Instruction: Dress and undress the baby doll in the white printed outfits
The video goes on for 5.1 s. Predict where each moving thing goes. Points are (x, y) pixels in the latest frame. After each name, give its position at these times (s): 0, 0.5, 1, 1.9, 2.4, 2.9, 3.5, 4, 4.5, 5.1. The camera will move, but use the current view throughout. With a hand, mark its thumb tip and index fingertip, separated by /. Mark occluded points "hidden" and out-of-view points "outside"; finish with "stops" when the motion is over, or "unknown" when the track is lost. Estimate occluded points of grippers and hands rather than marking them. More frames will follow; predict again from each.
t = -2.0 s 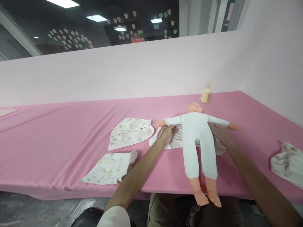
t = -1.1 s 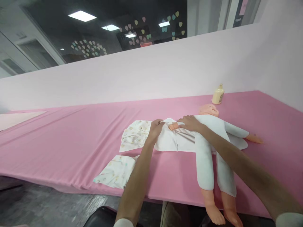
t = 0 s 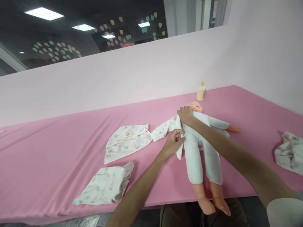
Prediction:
baby doll with white cloth body: (199, 136) (199, 135) (195, 134) (193, 133) (191, 136) (192, 135) (193, 136) (194, 136) (190, 136) (192, 135)
white printed baby shirt: (174, 126) (178, 124) (181, 122) (213, 131) (213, 128) (205, 133) (205, 133) (210, 129) (214, 129) (208, 126)
left hand: (185, 137)/(183, 135) (200, 129)/(201, 128) (216, 124)/(220, 116) (220, 118)/(216, 114) (216, 117)/(215, 112) (225, 120)/(224, 114) (221, 113)/(222, 104) (225, 111)/(221, 110) (221, 120)/(217, 121) (212, 115)/(211, 116)
right hand: (181, 114)/(179, 115) (225, 123)/(228, 119) (231, 125)/(228, 119) (233, 135)/(234, 138) (247, 116)/(244, 116) (213, 119)/(217, 113) (213, 123)/(214, 120) (223, 116)/(223, 115) (230, 113)/(229, 111) unknown

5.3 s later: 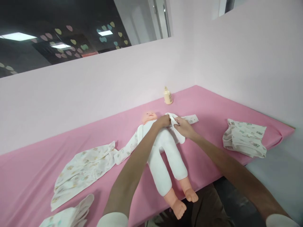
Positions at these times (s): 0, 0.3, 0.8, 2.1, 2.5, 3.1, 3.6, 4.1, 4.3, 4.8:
white printed baby shirt: (176, 131) (171, 134) (164, 134) (155, 144) stops
left hand: (170, 123)/(170, 124) (146, 137)/(143, 136) (144, 157)/(145, 158) (143, 128)/(144, 132) (142, 126)/(144, 128) (146, 126)/(149, 125) (146, 125)/(149, 127) stops
right hand: (177, 125)/(173, 124) (167, 127)/(165, 128) (170, 145)/(167, 143) (170, 129)/(168, 127) (162, 115)/(165, 119) (159, 125)/(159, 125) (151, 126)/(152, 125) (152, 122)/(154, 126) (151, 122)/(153, 126) (151, 123)/(149, 125)

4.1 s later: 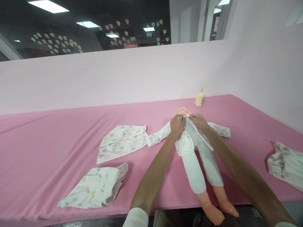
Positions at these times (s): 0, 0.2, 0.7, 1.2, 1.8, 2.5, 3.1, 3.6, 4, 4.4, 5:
white printed baby shirt: (185, 139) (185, 139) (186, 138) (186, 137) (185, 138) (186, 137) (187, 136) (189, 136) (190, 136) stops
right hand: (189, 117)/(191, 121) (188, 117)/(189, 121) (188, 118)/(184, 119) (186, 119)/(182, 120) (185, 121)/(182, 124) (187, 121)/(184, 122) (188, 123)/(188, 123) (192, 124)/(195, 125) (192, 123)/(189, 125) (192, 122)/(189, 126) (191, 124)/(188, 127)

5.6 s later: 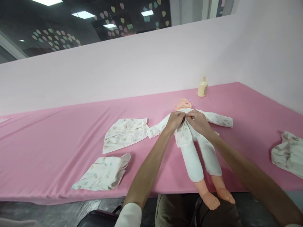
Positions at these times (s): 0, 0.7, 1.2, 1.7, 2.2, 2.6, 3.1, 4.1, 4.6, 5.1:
white printed baby shirt: (187, 127) (186, 128) (189, 125) (192, 123) (191, 122) (191, 122) (191, 119) (192, 121) (191, 122) (190, 123)
right hand: (190, 118)/(187, 122) (189, 116)/(186, 118) (192, 126)/(192, 125) (199, 130)/(195, 130) (195, 126)/(194, 129) (195, 124)/(193, 127) (195, 125)/(193, 127) (192, 127)/(187, 128) (192, 128)/(186, 128) (191, 131)/(183, 127)

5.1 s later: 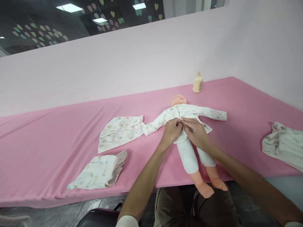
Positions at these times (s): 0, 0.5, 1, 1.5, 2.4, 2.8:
white printed baby shirt: (183, 117) (181, 117) (183, 118) (189, 118) stops
white printed baby pants: (284, 144) (284, 144) (284, 144) (284, 144) (236, 113) (209, 114)
left hand: (181, 124)/(182, 129) (181, 121)/(181, 127) (181, 122)/(181, 124) (173, 148)/(173, 141) (229, 140)/(213, 112) (205, 101)/(206, 100)
right hand: (186, 125)/(178, 122) (187, 126)/(180, 118) (187, 127)/(181, 122) (220, 136)/(213, 126) (259, 113)/(256, 95) (217, 103)/(216, 102)

